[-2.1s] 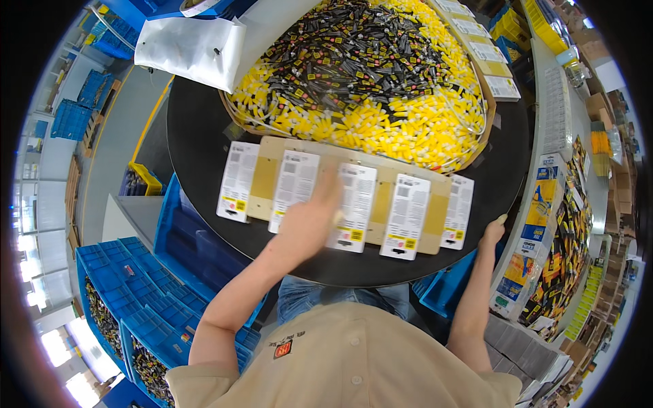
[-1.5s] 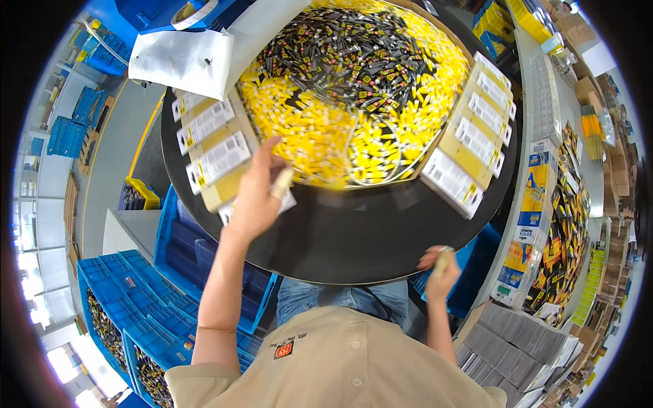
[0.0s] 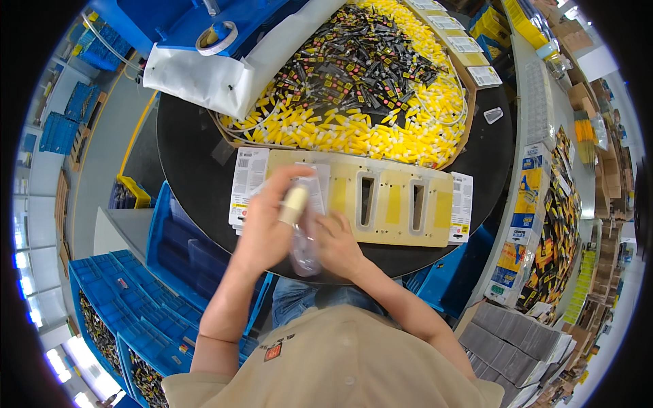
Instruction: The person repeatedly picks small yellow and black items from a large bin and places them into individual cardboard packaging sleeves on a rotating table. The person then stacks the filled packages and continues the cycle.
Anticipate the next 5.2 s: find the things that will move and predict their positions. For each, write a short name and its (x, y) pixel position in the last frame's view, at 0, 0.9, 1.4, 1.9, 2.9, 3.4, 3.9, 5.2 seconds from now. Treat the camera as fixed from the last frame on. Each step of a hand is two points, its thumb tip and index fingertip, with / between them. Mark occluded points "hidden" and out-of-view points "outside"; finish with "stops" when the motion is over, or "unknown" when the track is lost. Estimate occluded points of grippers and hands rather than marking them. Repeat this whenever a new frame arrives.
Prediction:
stack of clear plastic blisters: (304, 233) (413, 210) (363, 205) (336, 211) hidden hidden hidden hidden
black glue tube: hidden (406, 95) (434, 168) (417, 197) stops
black glue tube: hidden hidden hidden (388, 102) (367, 192) (367, 192) (367, 192) hidden
black glue tube: hidden hidden hidden hidden (342, 89) (310, 182) (310, 189) (310, 189)
yellow nozzle cap: hidden hidden hidden hidden (388, 122) (366, 184) (365, 218) hidden
yellow nozzle cap: hidden hidden hidden hidden hidden hidden (294, 104) (308, 211)
left hand: (301, 193)/(310, 176) (414, 215)/(412, 186) (372, 205)/(366, 172) (340, 197)/(332, 165) (342, 114)/(343, 109) (313, 199)/(303, 187) (300, 118)/(301, 113) (235, 195)/(229, 181)
right hand: (313, 247)/(307, 240) (390, 107)/(395, 102) (416, 190)/(426, 179) (387, 107)/(390, 100) (393, 124)/(389, 115) (384, 181)/(373, 175) (404, 223)/(408, 201) (393, 199)/(399, 196)

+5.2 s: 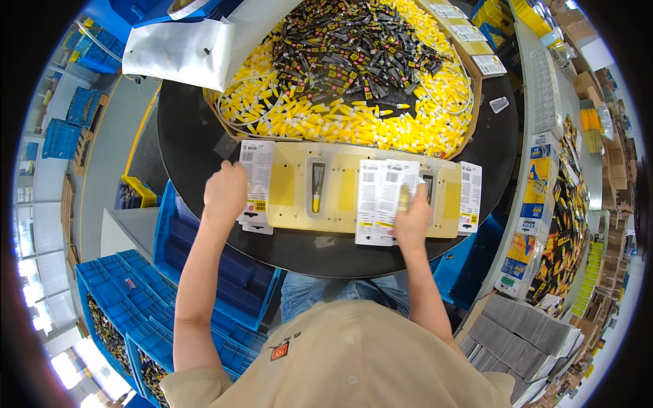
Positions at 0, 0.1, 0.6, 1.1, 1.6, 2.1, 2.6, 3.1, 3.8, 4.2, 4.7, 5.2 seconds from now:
stack of clear plastic blisters: hidden hidden hidden hidden (450, 206) (408, 218) (353, 231) (290, 245) (331, 301) (347, 294) (413, 218) (395, 202)
white printed backing card: (255, 184) (252, 179) (316, 191) (303, 191) (202, 108) hidden hidden hidden hidden hidden hidden hidden
white printed backing card: (398, 197) (396, 197) (423, 207) (409, 212) (409, 212) hidden hidden hidden hidden hidden hidden hidden
bunch of sealed glue packages: hidden hidden hidden hidden hidden hidden hidden hidden (339, 199) (489, 158) hidden hidden
left hand: (241, 190)/(234, 175) (232, 176)/(227, 168) (306, 207)/(300, 172) (297, 207)/(295, 174) (375, 222)/(374, 192) (268, 211)/(251, 186) (203, 173)/(204, 154) (297, 238)/(294, 204) (338, 297)/(339, 276) (349, 297)/(352, 270) (419, 213)/(415, 187) (406, 200)/(396, 176)
right hand: (402, 190)/(409, 187) (403, 188)/(414, 174) (440, 188)/(448, 167) (500, 197)/(490, 204) (417, 261)/(408, 265) (482, 210)/(478, 211) (428, 254)/(431, 252) (402, 245)/(402, 220) (348, 243)/(339, 231) (497, 186)/(498, 188) (437, 188)/(442, 169) (441, 188)/(435, 167)

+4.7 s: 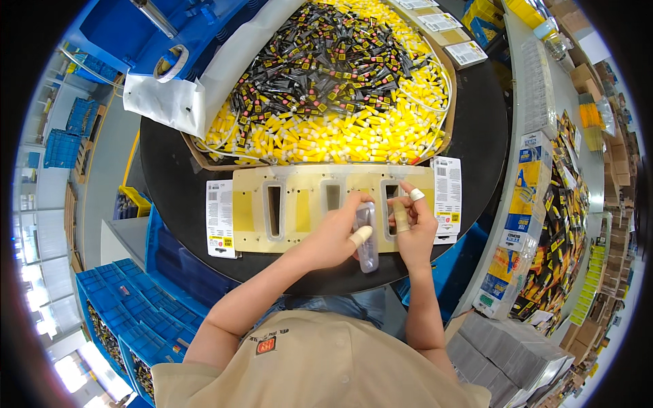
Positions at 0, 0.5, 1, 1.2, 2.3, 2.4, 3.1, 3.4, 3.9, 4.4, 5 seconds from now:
stack of clear plastic blisters: (366, 238) (346, 221) (332, 216) (322, 221) hidden hidden hidden hidden hidden hidden hidden
black glue tube: hidden hidden (342, 97) (348, 98) (391, 206) stops
yellow nozzle cap: hidden hidden hidden hidden hidden hidden hidden hidden (379, 142) (362, 174) (335, 226)
left hand: (371, 233)/(369, 204) (356, 220)/(348, 193) (343, 211)/(323, 187) (331, 213)/(312, 183) (300, 112)/(296, 106) (296, 111)/(294, 104) (359, 211)/(362, 206) (366, 167)/(369, 151) (299, 173)/(320, 161) (266, 198)/(273, 182) (275, 179)/(276, 167)
right hand: (394, 205)/(401, 183) (405, 202)/(396, 180) (340, 107)/(341, 101) (349, 112)/(349, 103) (413, 126)/(409, 113) (422, 125)/(419, 112) (395, 210)/(399, 181) (452, 259)/(455, 250) (376, 140)/(381, 133) (358, 195)/(352, 186) (392, 231)/(403, 216)

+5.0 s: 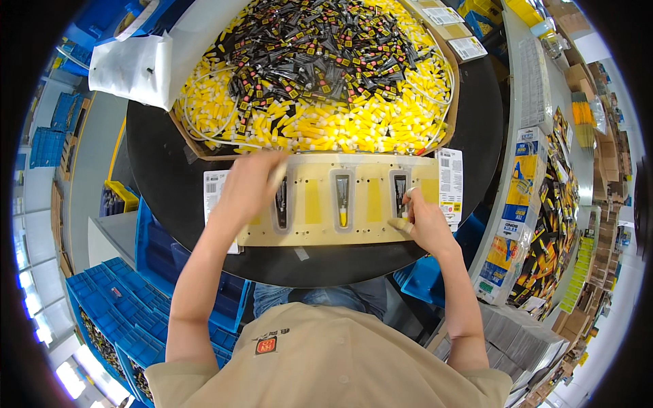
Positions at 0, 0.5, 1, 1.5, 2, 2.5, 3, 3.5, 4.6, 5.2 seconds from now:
stack of clear plastic blisters: hidden hidden hidden hidden hidden (226, 194) (283, 261) (202, 236) (384, 212) (380, 201)
white printed backing card: hidden hidden (217, 196) (281, 214) (246, 201) (246, 201) hidden hidden hidden hidden
white printed backing card: hidden hidden (376, 205) (343, 212) (306, 211) (172, 164) hidden hidden hidden hidden
white printed backing card: hidden (454, 176) (404, 200) (399, 208) (364, 219) (364, 219) hidden hidden hidden hidden
left hand: (279, 168)/(280, 155) (259, 209)/(237, 179) (209, 197)/(203, 191) (278, 233)/(286, 195) (300, 220)/(303, 186) (225, 181)/(208, 146) (283, 250)/(289, 243) (199, 222)/(204, 212) (388, 213)/(396, 178) (389, 197)/(378, 159)
right hand: (397, 220)/(407, 205) (458, 183)/(470, 174) (408, 209)/(414, 196) (407, 215)/(409, 189) (469, 209)/(463, 211) (379, 273)/(375, 283) (464, 208)/(458, 210) (404, 247)/(433, 236) (531, 194)/(525, 185) (383, 76)/(381, 69)

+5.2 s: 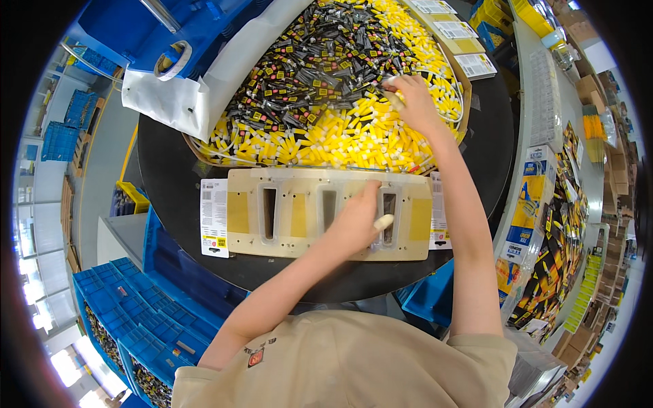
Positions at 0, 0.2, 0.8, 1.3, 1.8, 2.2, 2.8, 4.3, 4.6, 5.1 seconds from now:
stack of clear plastic blisters: (380, 222) (348, 223) (308, 225) (252, 222) hidden hidden hidden hidden hidden hidden
white printed backing card: hidden hidden hidden hidden hidden hidden hidden (211, 211) (216, 209) (266, 228)
white printed backing card: hidden hidden hidden hidden hidden hidden hidden (350, 222) (394, 226) (381, 229)
black glue tube: (389, 84) (404, 155) (362, 231) (362, 231) (362, 231) (362, 231) (362, 231) (362, 231) hidden hidden
black glue tube: hidden hidden (344, 100) (327, 196) (325, 212) (325, 212) (325, 212) hidden hidden hidden
black glue tube: hidden hidden hidden hidden (308, 104) (262, 201) (264, 209) (264, 209) (264, 209) hidden
yellow nozzle cap: hidden hidden hidden hidden hidden (344, 179) (334, 230) hidden hidden hidden
yellow nozzle cap: hidden hidden hidden hidden hidden hidden (258, 128) (269, 226) (269, 226) hidden
left hand: (389, 219)/(379, 181) (352, 219)/(351, 185) (309, 210)/(300, 182) (264, 206)/(246, 177) (314, 122)/(319, 112) (283, 182)/(279, 179) (271, 142)/(271, 137) (255, 219)/(238, 197) (203, 218)/(197, 211) (260, 234)/(255, 199)
right hand: (388, 94)/(386, 87) (414, 157)/(411, 150) (349, 106)/(349, 99) (336, 193)/(334, 182) (334, 111)/(336, 106) (343, 184)/(344, 178) (400, 231)/(405, 225) (358, 212)/(368, 202) (392, 226)/(405, 200) (484, 186)/(499, 185)

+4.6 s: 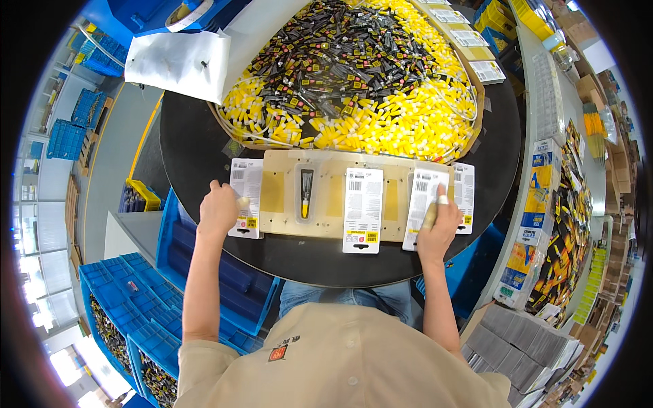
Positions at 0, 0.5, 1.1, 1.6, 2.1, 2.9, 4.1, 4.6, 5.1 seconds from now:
stack of clear plastic blisters: hidden hidden hidden (310, 237) (257, 236) (285, 230) (392, 214) (366, 207) (368, 207)
white printed backing card: (245, 197) (304, 211) (231, 167) (231, 167) hidden hidden hidden hidden hidden
white printed backing card: (362, 210) (362, 210) (273, 183) (195, 132) hidden hidden hidden hidden hidden
black glue tube: hidden hidden hidden hidden hidden hidden (437, 132) (420, 216) (420, 216)
black glue tube: hidden hidden hidden hidden hidden hidden hidden (384, 101) (389, 165)
left hand: (231, 205)/(225, 199) (296, 218)/(292, 182) (288, 193)/(300, 163) (319, 221)/(318, 199) (256, 219)/(259, 208) (277, 194)/(283, 174) (401, 217)/(394, 178) (365, 204)/(360, 172) (367, 205)/(357, 169)
right hand: (421, 210)/(433, 186) (497, 178)/(510, 177) (456, 248)/(451, 248) (477, 223)/(483, 214) (440, 254)/(439, 255) (317, 250)/(302, 244) (430, 140)/(429, 126) (381, 103)/(385, 99) (383, 160)/(392, 160)

